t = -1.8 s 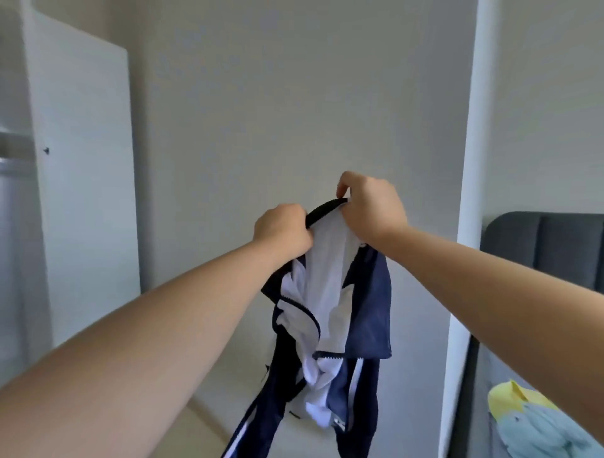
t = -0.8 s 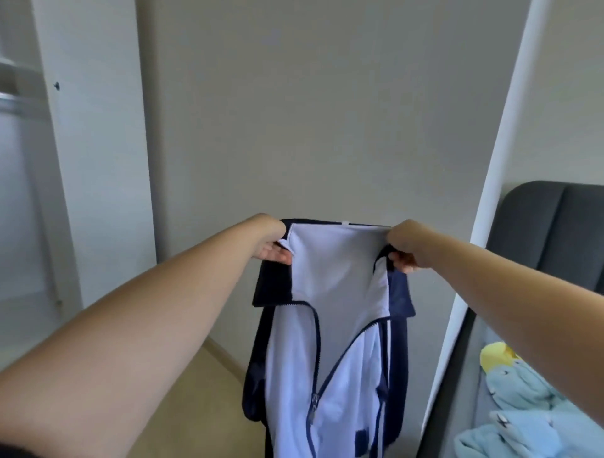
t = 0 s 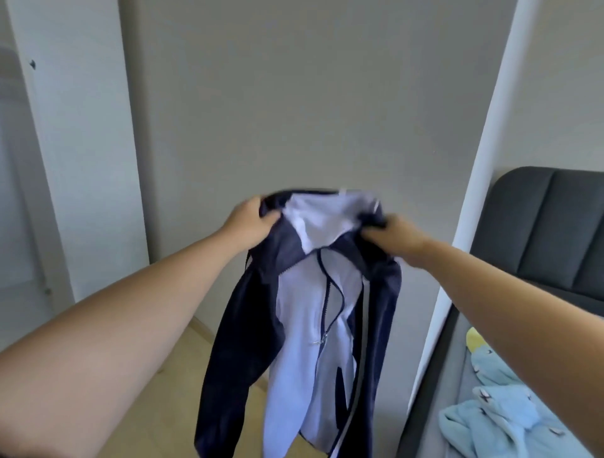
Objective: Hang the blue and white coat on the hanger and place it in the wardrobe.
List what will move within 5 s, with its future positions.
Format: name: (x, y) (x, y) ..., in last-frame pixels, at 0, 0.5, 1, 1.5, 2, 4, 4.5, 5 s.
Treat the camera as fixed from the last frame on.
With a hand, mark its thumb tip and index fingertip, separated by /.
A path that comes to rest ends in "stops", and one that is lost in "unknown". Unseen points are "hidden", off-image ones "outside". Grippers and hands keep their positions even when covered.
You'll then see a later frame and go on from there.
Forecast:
navy and white zip jacket: (311, 330) (326, 369) (408, 314) outside outside outside outside outside
left hand: (274, 213)/(269, 213) (275, 245)/(262, 253) (364, 172)/(333, 178) (504, 231)/(451, 225) (468, 355)/(460, 360) outside outside outside
right hand: (364, 235)/(368, 239) (405, 254)/(398, 257) (580, 196)/(570, 190) outside outside outside outside outside

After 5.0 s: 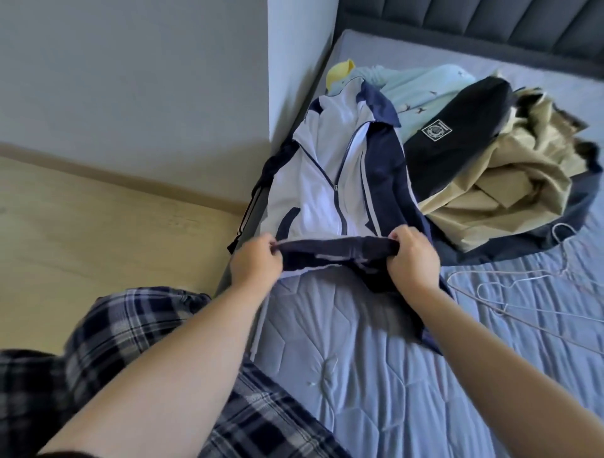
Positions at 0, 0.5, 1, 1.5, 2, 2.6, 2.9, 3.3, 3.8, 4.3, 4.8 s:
navy and white zip jacket: (338, 189) (337, 197) (333, 209) (334, 214) (331, 221) stops
pale pink wire hanger: (547, 297) (547, 297) (547, 297) (547, 297) (547, 297) (554, 311) (554, 311) (569, 299) (500, 165) (295, 201) (326, 223)
left hand: (274, 248)/(275, 248) (246, 264)/(253, 258) (238, 299)/(243, 282) (293, 294)/(313, 273) (334, 305)/(337, 278) (389, 305)/(389, 277) (387, 304)/(384, 278) (379, 304)/(376, 281) (315, 298)/(324, 274) (281, 253)/(285, 230) (242, 235)/(258, 236)
right hand: (398, 254)/(393, 244) (388, 285)/(413, 278) (437, 309)/(432, 289) (403, 319)/(415, 322) (388, 284)/(384, 278) (477, 285)/(483, 292) (466, 277)/(472, 292) (487, 291)/(495, 288) (434, 223)/(425, 219) (393, 227)/(382, 213) (392, 230)/(393, 225)

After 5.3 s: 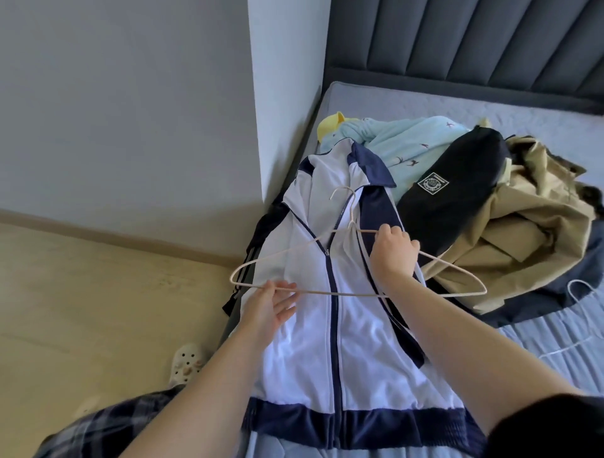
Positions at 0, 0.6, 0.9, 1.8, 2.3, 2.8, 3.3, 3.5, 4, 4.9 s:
navy and white zip jacket: (335, 288) (335, 288) (333, 282) (333, 286) (335, 292) (324, 292) (328, 309) (327, 299) (327, 305) (332, 306)
pale pink wire hanger: (357, 262) (375, 238) (372, 240) (405, 218) (362, 207) (319, 170) (268, 168) (275, 184) (252, 208) (258, 208)
left hand: (271, 282)/(287, 285) (253, 234)/(260, 224) (284, 202)/(285, 198) (254, 192)/(257, 201) (347, 208)/(351, 210) (294, 156)/(280, 141) (243, 158)/(232, 179) (251, 164)/(237, 181) (205, 184)/(202, 192) (206, 186)/(215, 172)
right hand: (383, 236)/(383, 235) (408, 229)/(404, 227) (403, 230)/(401, 232) (444, 193)/(434, 210) (376, 179)/(373, 200) (352, 138)/(367, 167) (359, 218)/(367, 226) (338, 244)/(360, 219) (380, 204)/(387, 209) (413, 187)/(421, 190)

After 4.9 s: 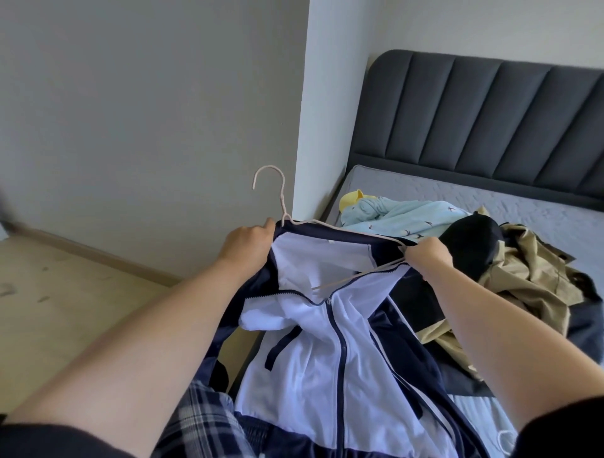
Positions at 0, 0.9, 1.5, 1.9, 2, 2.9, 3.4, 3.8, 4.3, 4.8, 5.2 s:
navy and white zip jacket: (340, 345) (335, 319) (126, 69) (55, 112) (55, 123) (63, 187) (114, 193) (123, 187) (223, 120) (402, 233) (365, 318)
pale pink wire hanger: (294, 253) (303, 216) outside (131, 38) (127, 45) (138, 87) (156, 93) (171, 72) outside (394, 40) (376, 209)
left hand: (255, 237)/(262, 228) (280, 192)/(269, 199) outside outside outside outside (20, 46)/(10, 10) (41, 19)/(2, 22) outside outside (315, 188)/(313, 193)
right hand: (410, 253)/(417, 257) (343, 194)/(346, 201) outside outside outside (160, 40)/(164, 44) (179, 35)/(177, 36) (195, 3)/(198, 15) outside outside (428, 188)/(434, 199)

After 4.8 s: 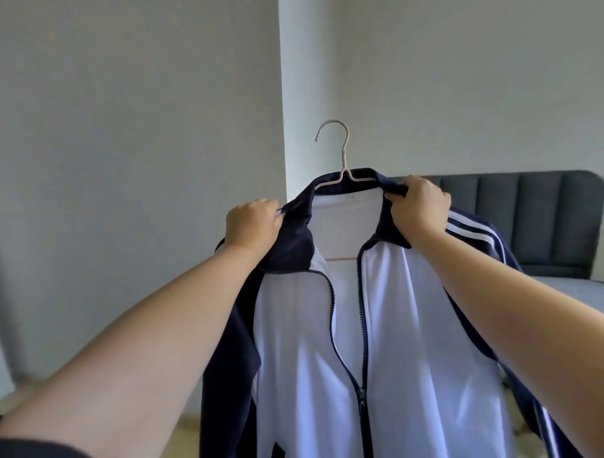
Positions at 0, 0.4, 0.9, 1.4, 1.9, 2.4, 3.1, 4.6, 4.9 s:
navy and white zip jacket: (359, 364) (370, 440) outside outside outside outside outside outside outside
pale pink wire hanger: (344, 212) (367, 322) (351, 365) stops
left hand: (274, 208)/(266, 220) (309, 317)/(307, 322) (339, 428)/(339, 421) outside outside/(352, 453) outside/(355, 457) (357, 432)/(348, 436) (342, 433)/(332, 433) (343, 433)/(331, 434)
right hand: (397, 189)/(400, 194) (398, 305)/(405, 313) (388, 423)/(378, 418) outside outside (375, 410)/(374, 412) (377, 396)/(371, 398) (365, 354)/(366, 359) (385, 376)/(386, 364)

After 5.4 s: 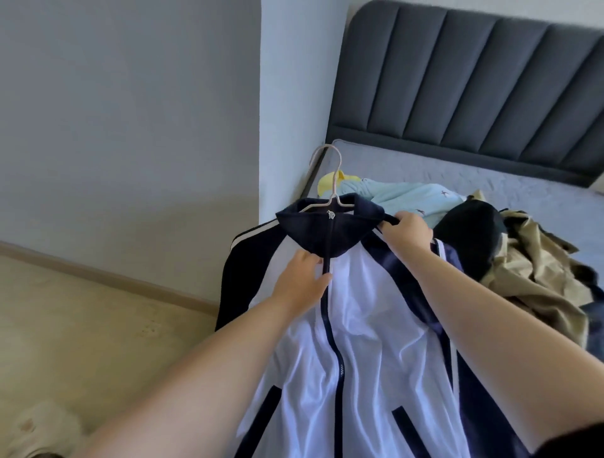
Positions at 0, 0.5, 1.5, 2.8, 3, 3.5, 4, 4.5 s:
navy and white zip jacket: (335, 345) (354, 258) outside outside outside outside outside outside
pale pink wire hanger: (333, 222) (356, 23) outside outside outside outside outside outside
left hand: (326, 270)/(323, 258) (338, 151)/(338, 126) unknown
right hand: (381, 219)/(389, 231) (480, 20)/(479, 38) unknown

